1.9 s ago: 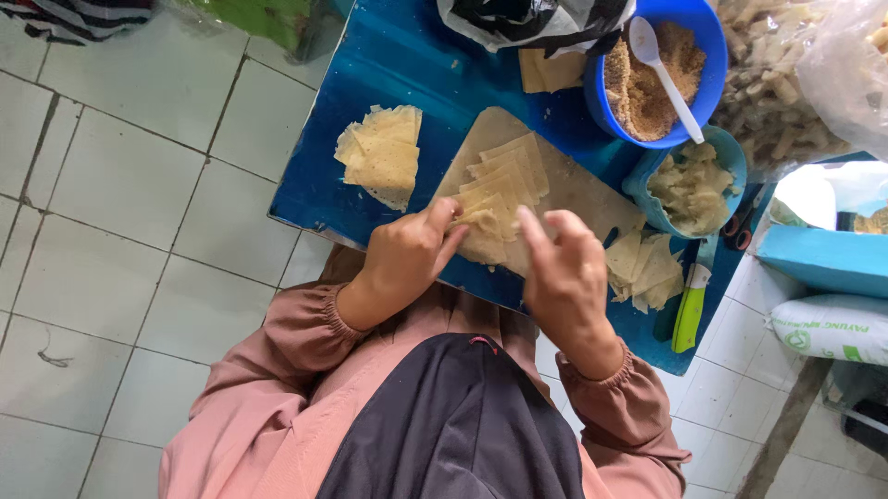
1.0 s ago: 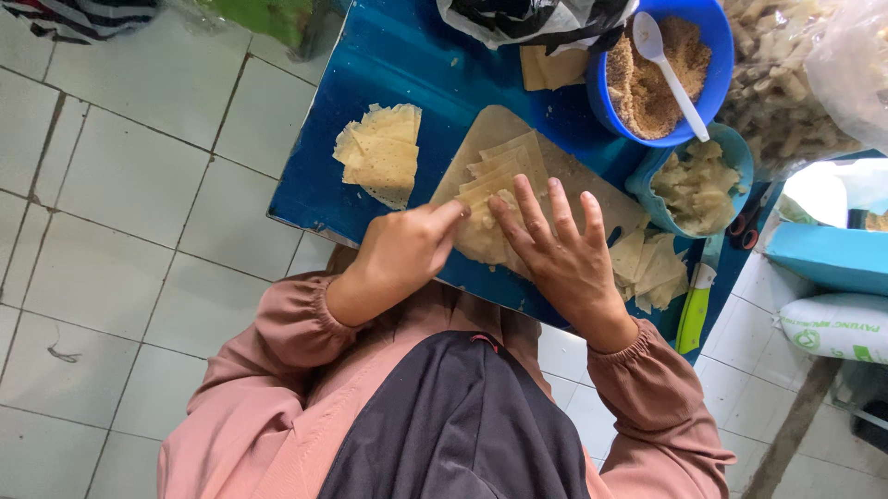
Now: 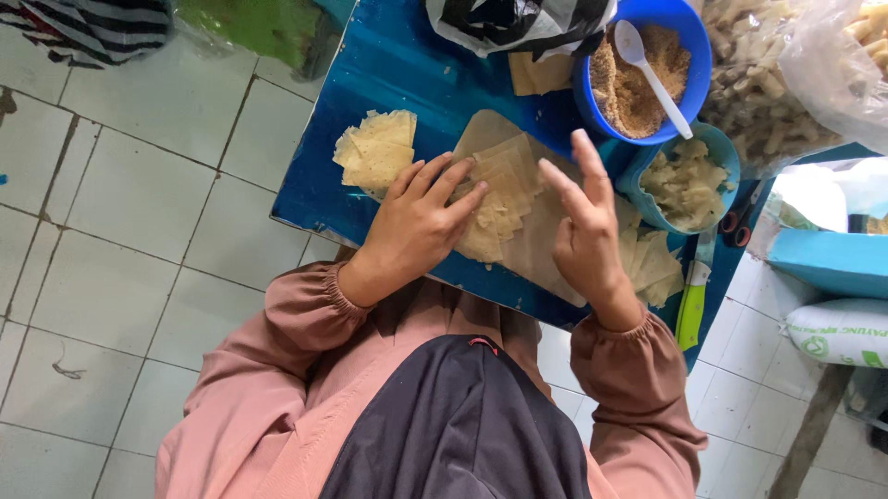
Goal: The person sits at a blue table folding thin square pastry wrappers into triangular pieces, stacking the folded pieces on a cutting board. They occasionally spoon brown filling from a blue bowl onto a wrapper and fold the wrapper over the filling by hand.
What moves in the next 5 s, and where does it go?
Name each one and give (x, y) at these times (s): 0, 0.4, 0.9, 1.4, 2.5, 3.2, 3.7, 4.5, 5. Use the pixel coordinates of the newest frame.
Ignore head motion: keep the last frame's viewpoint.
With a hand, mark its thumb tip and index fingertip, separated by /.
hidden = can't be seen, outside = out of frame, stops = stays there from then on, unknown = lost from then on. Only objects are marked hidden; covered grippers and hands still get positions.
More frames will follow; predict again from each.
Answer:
right hand: (557, 206)/(539, 165) (545, 200)/(528, 160) (542, 195)/(508, 154) (554, 213)/(537, 158) (529, 230)/(509, 185) (516, 256)/(487, 221) (633, 266)/(632, 203) (653, 269)/(654, 248) (491, 270)/(484, 252)

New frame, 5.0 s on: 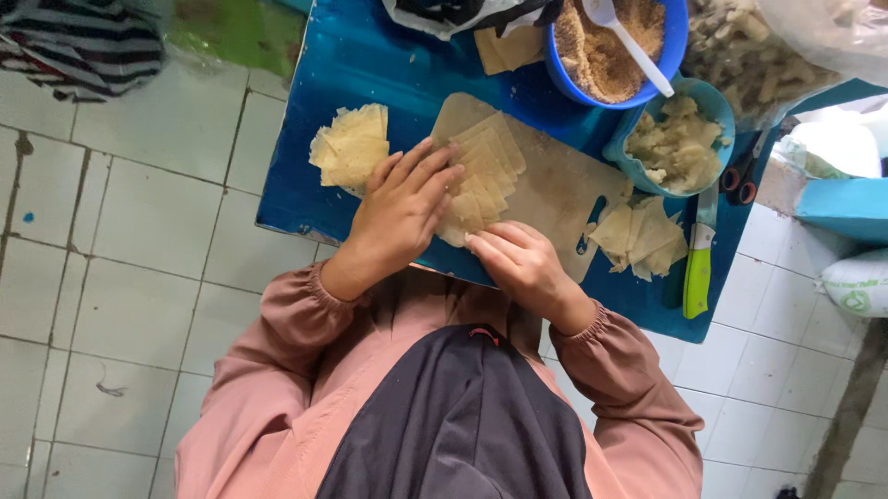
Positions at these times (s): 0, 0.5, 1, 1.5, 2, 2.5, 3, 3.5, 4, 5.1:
white plastic spoon: (629, 44) (629, 44) (629, 44) (629, 44) (650, 70) (678, 74) (630, 220) (571, 250) (640, 104) (595, 62)
thin square pastry wrapper: (463, 226) (493, 217) (549, 205) (553, 208) (548, 206) (548, 209) (556, 211) (550, 212) (557, 213) (549, 212)
left hand: (444, 203)/(458, 169) (441, 194)/(445, 173) (435, 188)/(436, 188) (428, 201)/(445, 185) (523, 182)/(528, 176) (522, 184)/(526, 179) (527, 193)/(531, 184) (525, 208)/(529, 192) (542, 215)/(541, 205) (536, 225)/(532, 212)
right hand: (483, 254)/(472, 238) (528, 223)/(544, 194) (568, 238)/(562, 214) (652, 87)/(691, 59) (693, 61)/(684, 54) (729, 67)/(711, 63) (677, 227)/(662, 218) (583, 280)/(584, 269) (668, 129)/(687, 129) (570, 221)/(578, 217)

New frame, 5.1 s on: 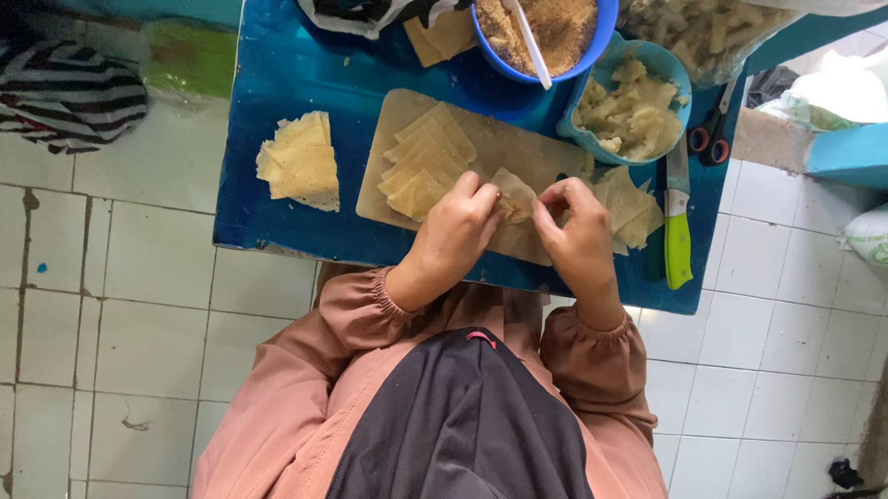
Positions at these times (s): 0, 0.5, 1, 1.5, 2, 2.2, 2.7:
left hand: (501, 213)/(495, 200) (498, 212)/(505, 188) (500, 229)/(500, 220) (506, 208)/(500, 200) (487, 215)/(492, 208) (497, 205)/(493, 200) (497, 211)/(499, 202)
right hand: (538, 204)/(545, 199) (518, 206)/(524, 196) (525, 222)/(527, 214) (521, 209)/(526, 204) (519, 216)/(521, 207) (517, 202)/(522, 197) (512, 213)/(517, 202)

